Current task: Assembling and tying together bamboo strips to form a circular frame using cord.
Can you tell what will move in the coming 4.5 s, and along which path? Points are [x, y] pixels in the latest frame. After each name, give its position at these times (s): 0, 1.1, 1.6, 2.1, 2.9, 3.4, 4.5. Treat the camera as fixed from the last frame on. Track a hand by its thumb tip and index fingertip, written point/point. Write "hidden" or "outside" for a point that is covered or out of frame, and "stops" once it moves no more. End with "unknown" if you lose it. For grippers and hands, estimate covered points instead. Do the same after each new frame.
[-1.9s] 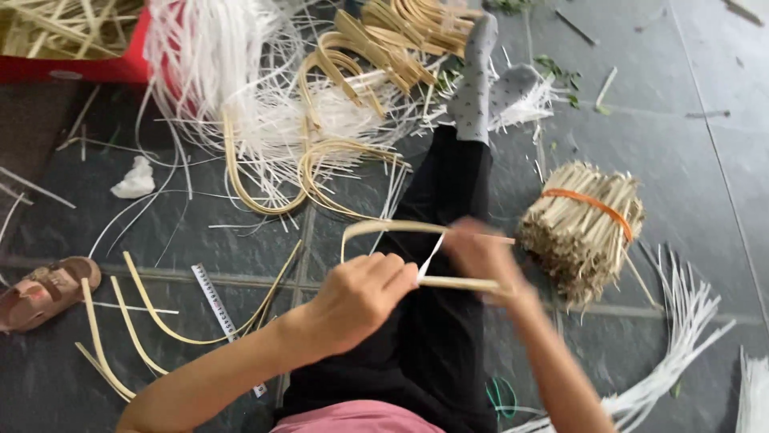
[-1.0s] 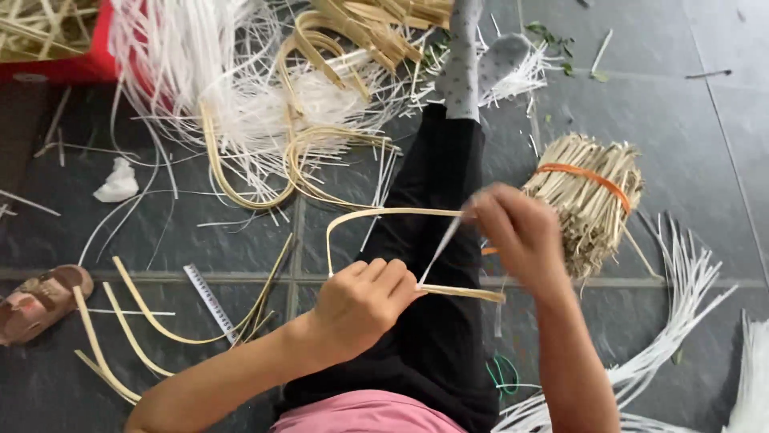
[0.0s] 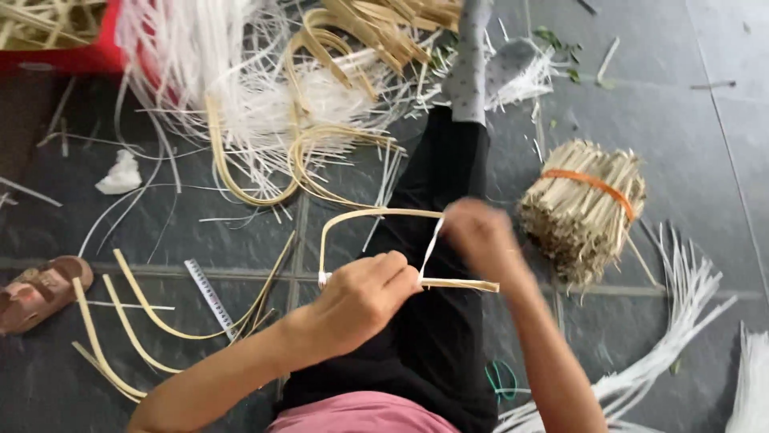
long curved bamboo strip: [356, 214] [365, 217] [369, 215] [382, 207] [380, 218] [375, 216] [370, 210]
short straight bamboo stick: [421, 283] [406, 270] [415, 282] [423, 277] [416, 277] [383, 284] [388, 299]
white binding cord: [431, 247] [403, 303] [412, 301] [428, 289] [409, 312] [418, 321] [445, 273]
left hand: [411, 285]/[408, 279] [393, 279]/[400, 265] [398, 288]/[410, 275] [408, 287]/[416, 269] [400, 287]/[409, 275] [402, 294]/[413, 282] [420, 307]/[421, 300]
right hand: [454, 232]/[448, 246] [417, 327]/[416, 346] [421, 300]/[417, 310] [444, 296]/[438, 289] [422, 338]/[417, 348] [430, 336]/[425, 351] [459, 262]/[452, 276]

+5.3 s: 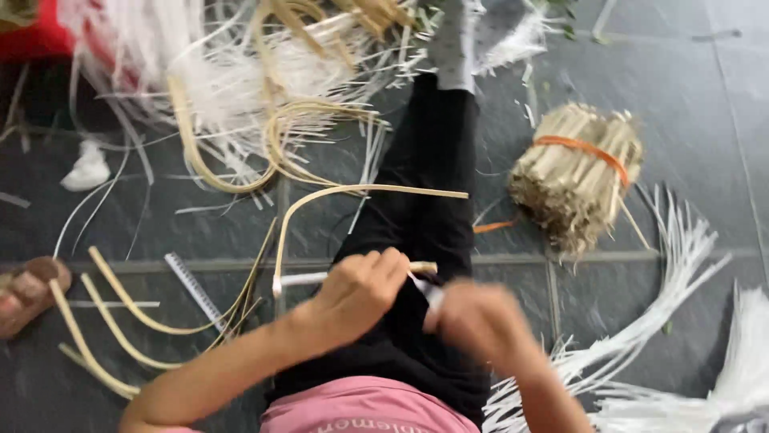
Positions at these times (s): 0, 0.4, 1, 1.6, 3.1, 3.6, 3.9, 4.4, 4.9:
long curved bamboo strip: [332, 190] [336, 196] [334, 192] [338, 196] [320, 238] [328, 234] [332, 236] [269, 302] [255, 322]
short straight bamboo stick: [354, 274] [352, 281] [359, 289] [350, 279] [387, 331] [455, 313] [452, 324] [426, 353] [416, 368]
white binding cord: [423, 289] [413, 298] [427, 266] [418, 289] [450, 282] [499, 274] [502, 281] [465, 304] [455, 304]
left hand: [398, 282]/[400, 273] [397, 283]/[406, 276] [413, 294]/[409, 287] [406, 290]/[405, 285] [454, 296]/[466, 297] [425, 176]/[423, 155] [428, 173]/[435, 171] [424, 284]/[428, 271] [440, 335]/[424, 288]
right hand: [445, 303]/[439, 318] [412, 306]/[410, 319] [441, 253]/[436, 264] [424, 297]/[426, 316] [465, 297]/[452, 280] [501, 274]/[495, 267] [495, 279]/[490, 270] [443, 287]/[445, 284] [436, 293]/[438, 282]

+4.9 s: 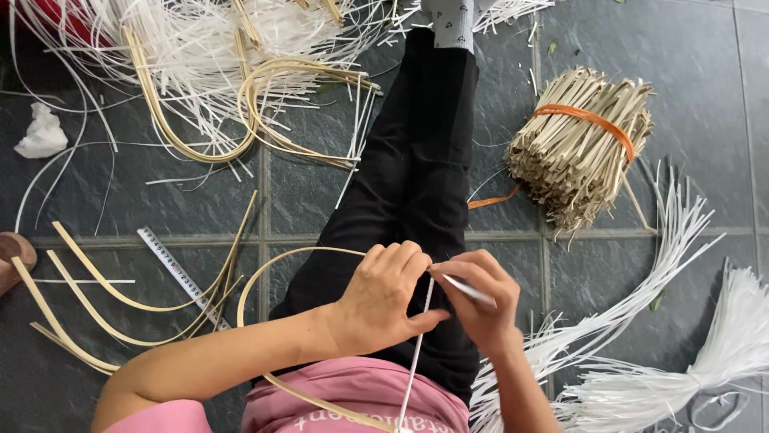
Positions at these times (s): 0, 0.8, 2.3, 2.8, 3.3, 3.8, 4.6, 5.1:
long curved bamboo strip: [242, 307] [245, 310] [235, 319] [252, 361] [249, 371] [252, 332] [253, 380] [257, 380]
short straight bamboo stick: [417, 351] [427, 362] [419, 371] [421, 341] [428, 351] [432, 371] [431, 363] [437, 366]
white binding cord: [459, 286] [450, 291] [439, 309] [435, 259] [437, 260] [449, 289] [443, 275] [447, 279]
left hand: [443, 319]/[427, 270] [430, 307]/[445, 288] [421, 310]/[448, 298] [429, 257]/[438, 253] [431, 262]/[442, 258] [423, 299]/[449, 292] [433, 277]/[447, 271] [439, 283]/[455, 275]
right hand: [439, 273]/[442, 262] [453, 277]/[454, 270] [451, 297]/[453, 321] [447, 267]/[453, 246] [441, 286]/[447, 258] [463, 285]/[454, 298] [449, 287]/[454, 265] [455, 285]/[455, 283]

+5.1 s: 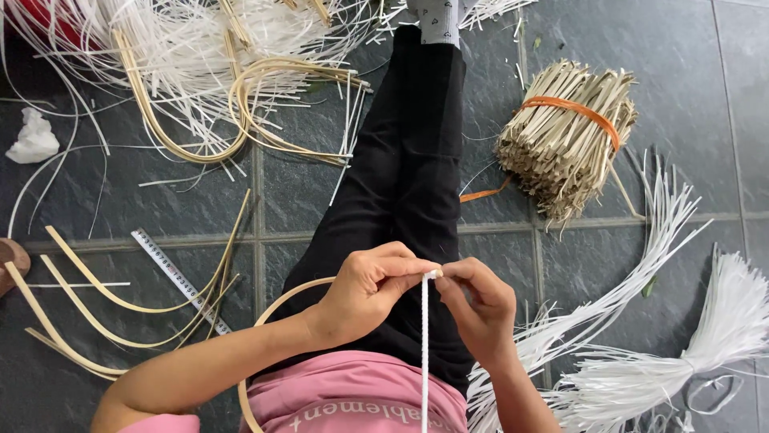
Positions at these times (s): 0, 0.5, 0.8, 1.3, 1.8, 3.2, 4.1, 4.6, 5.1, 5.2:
white binding cord: [431, 274] [432, 276] [437, 284] [439, 280] [443, 279] [435, 278] [436, 273] [435, 277] [440, 295] [440, 294]
left hand: [423, 278]/[438, 270] [427, 277]/[439, 271] [432, 285]/[444, 281] [433, 283]/[447, 277] [430, 280]/[447, 271] [430, 282]/[442, 276] [433, 274]/[440, 268] [431, 282]/[442, 278] [430, 296]/[446, 291] [430, 294]/[445, 289]
right hand: [440, 280]/[440, 278] [442, 291]/[440, 284] [449, 301]/[449, 294] [451, 295]/[448, 294] [453, 290]/[458, 286] [446, 295]/[456, 274] [443, 280]/[454, 276] [442, 285]/[457, 279] [448, 307]/[455, 299] [447, 310]/[454, 299]

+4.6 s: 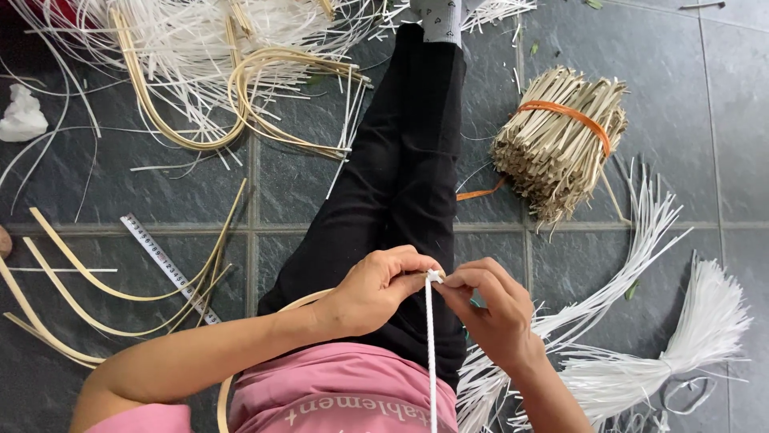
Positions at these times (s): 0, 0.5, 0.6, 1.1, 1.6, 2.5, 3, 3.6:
long curved bamboo strip: [226, 382] [222, 384] [222, 385] [215, 386] [217, 384] [204, 377] [196, 371] [197, 369]
white binding cord: [434, 277] [438, 294] [438, 293] [438, 290] [441, 295] [435, 292] [427, 291] [424, 294]
left hand: [429, 281]/[440, 277] [429, 295]/[444, 291] [428, 293]/[443, 288] [429, 292]/[446, 288] [432, 298]/[447, 295] [433, 296]/[446, 292] [424, 293]/[429, 287] [420, 296]/[424, 294]
right hand: [440, 284]/[456, 279] [445, 306]/[454, 298] [444, 309]/[453, 299] [447, 298]/[457, 291] [449, 307]/[457, 299] [442, 309]/[444, 288] [436, 298]/[442, 287] [435, 301]/[440, 290]

